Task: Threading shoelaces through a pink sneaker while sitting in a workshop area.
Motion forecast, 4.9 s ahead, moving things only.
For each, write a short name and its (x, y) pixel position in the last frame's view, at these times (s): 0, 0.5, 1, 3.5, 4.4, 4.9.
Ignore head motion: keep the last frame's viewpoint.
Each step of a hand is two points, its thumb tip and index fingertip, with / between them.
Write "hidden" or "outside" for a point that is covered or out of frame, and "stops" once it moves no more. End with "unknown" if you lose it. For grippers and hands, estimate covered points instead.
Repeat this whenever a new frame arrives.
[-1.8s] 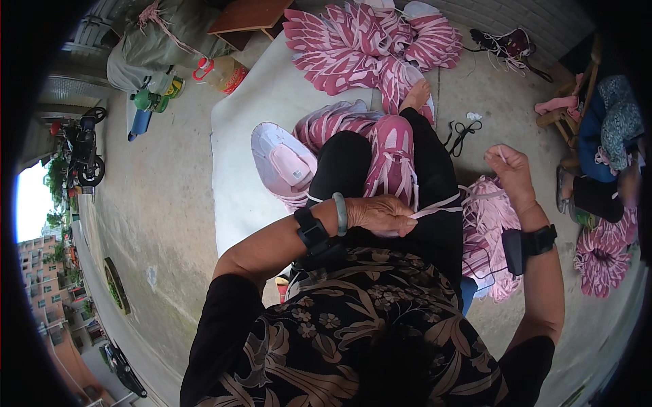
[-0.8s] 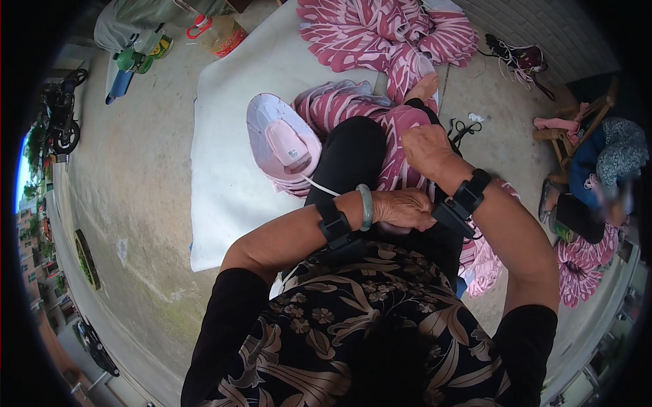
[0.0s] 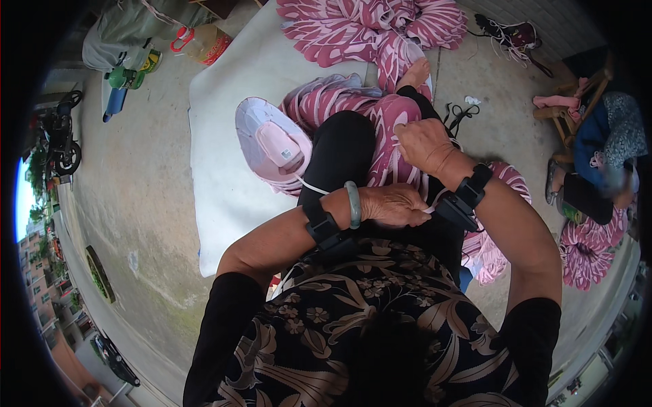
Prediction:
pink sneaker upper: (393, 148) (394, 151) (407, 157) (407, 157) (418, 158) (417, 157)
light pink shoelace: (429, 209) (421, 164) (422, 171) (394, 151) (404, 143) (400, 144)
left hand: (429, 218)/(416, 225) (452, 228)/(430, 231) (455, 236)/(444, 229) (226, 159)/(206, 181) (398, 161)/(405, 145) (383, 146)/(385, 152)
right hand: (404, 141)/(408, 137) (400, 127)/(412, 121) (410, 184)/(411, 168) (510, 206)/(506, 215) (421, 150)/(422, 151) (419, 151)/(421, 153)

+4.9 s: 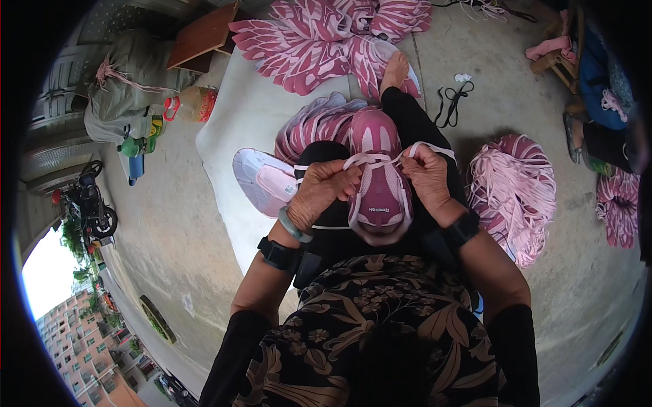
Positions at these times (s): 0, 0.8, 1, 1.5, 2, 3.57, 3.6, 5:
light pink shoelace: (377, 160) (377, 162) (377, 161) (379, 161) (367, 159) (399, 158) (399, 157) (379, 166)
left hand: (355, 170)/(362, 174) (354, 154)/(354, 154) (350, 154)/(350, 152) (362, 157)/(350, 145) (363, 177)/(360, 161) (390, 170)/(386, 168) (390, 169)/(387, 170) (238, 221)/(237, 225)
right hand: (402, 158)/(405, 160) (403, 168)/(412, 162) (404, 168)/(410, 159) (413, 166)/(417, 159) (375, 178)/(373, 171) (428, 199)/(428, 168) (411, 198)/(412, 162) (485, 208)/(485, 213)

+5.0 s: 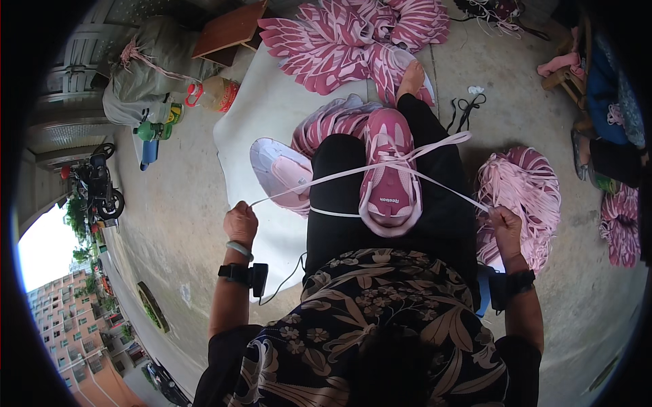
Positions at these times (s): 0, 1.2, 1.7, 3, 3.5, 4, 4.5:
left hand: (249, 207)/(247, 211) (375, 160)/(379, 150) (380, 159)/(376, 152) (382, 160)/(377, 152) (390, 148)/(388, 155) (384, 145)/(378, 145) (378, 169)/(368, 170)
right hand: (490, 211)/(490, 216) (444, 175)/(438, 173) (428, 198)/(430, 186) (428, 148)/(426, 152) (410, 161)/(413, 162) (407, 156)/(411, 167) (411, 157)/(415, 161)

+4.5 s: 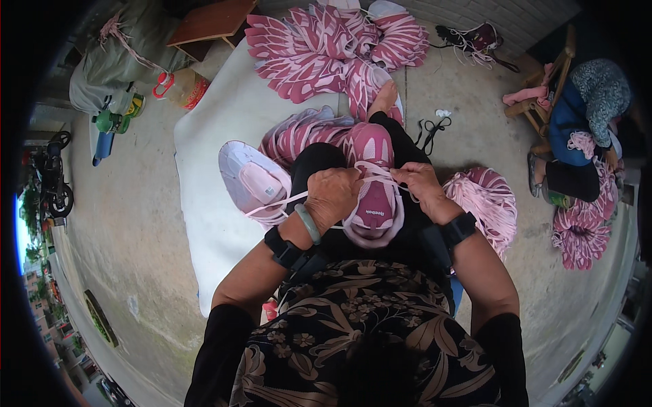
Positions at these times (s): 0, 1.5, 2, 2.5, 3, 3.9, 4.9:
light pink shoelace: (374, 172) (366, 180) (372, 182) (371, 178) (375, 177) (369, 180) (352, 176)
left hand: (363, 182)/(352, 182) (354, 172)/(356, 165) (375, 169)/(375, 167) (354, 159)/(353, 159) (361, 203)/(351, 182) (331, 219)/(333, 223) (206, 188)/(204, 180)
right hand: (391, 172)/(393, 176) (378, 181)/(379, 180) (386, 178)/(382, 178) (411, 198)/(414, 198) (448, 212)/(449, 213) (440, 211)/(443, 210) (530, 188)/(525, 189)

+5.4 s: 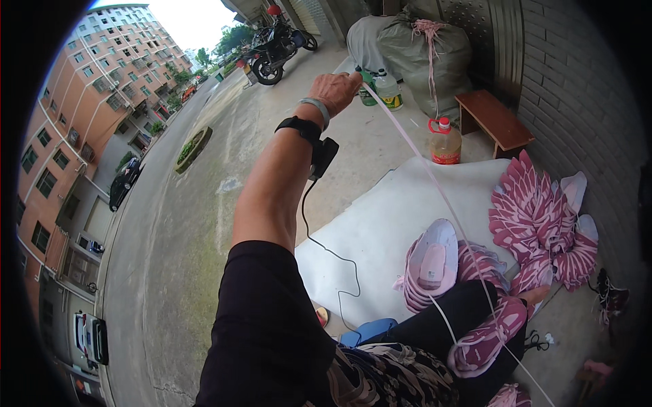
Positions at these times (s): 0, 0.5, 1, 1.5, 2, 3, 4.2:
light pink shoelace: (484, 285) (495, 329) (496, 331) (496, 331) (495, 331) (491, 330) (492, 319)
left hand: (358, 90)/(353, 87) (470, 309)/(453, 318) (507, 301)/(498, 311) (489, 315)/(484, 321) (485, 321)/(483, 322) (490, 315)/(482, 313) (481, 328)/(482, 324)
right hand: (585, 371)/(582, 372) (501, 371)/(497, 371) (506, 342)/(503, 345) (502, 344)/(499, 349) (498, 347)/(500, 350) (487, 356)/(490, 357) (484, 332)/(490, 327)

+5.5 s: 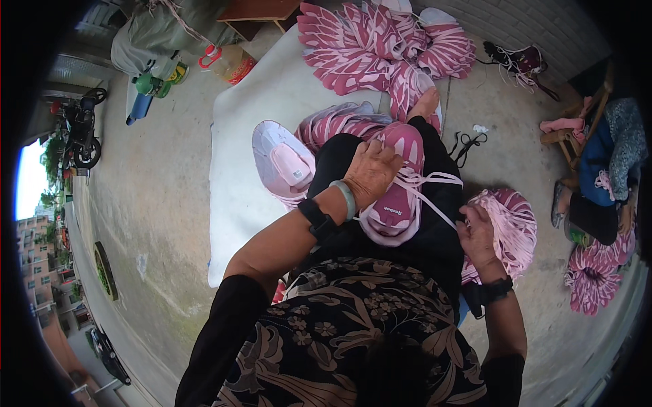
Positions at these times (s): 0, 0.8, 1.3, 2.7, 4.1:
light pink shoelace: (412, 182) (405, 180) (403, 180) (435, 178) (414, 180)
left hand: (387, 170)/(395, 158) (391, 176)/(389, 176) (392, 152)/(383, 159) (407, 191)/(412, 179) (393, 178)/(390, 173)
right hand: (464, 227)/(466, 213) (423, 203)/(425, 198) (489, 255)/(491, 250) (410, 204)/(421, 175) (433, 188)/(435, 186)

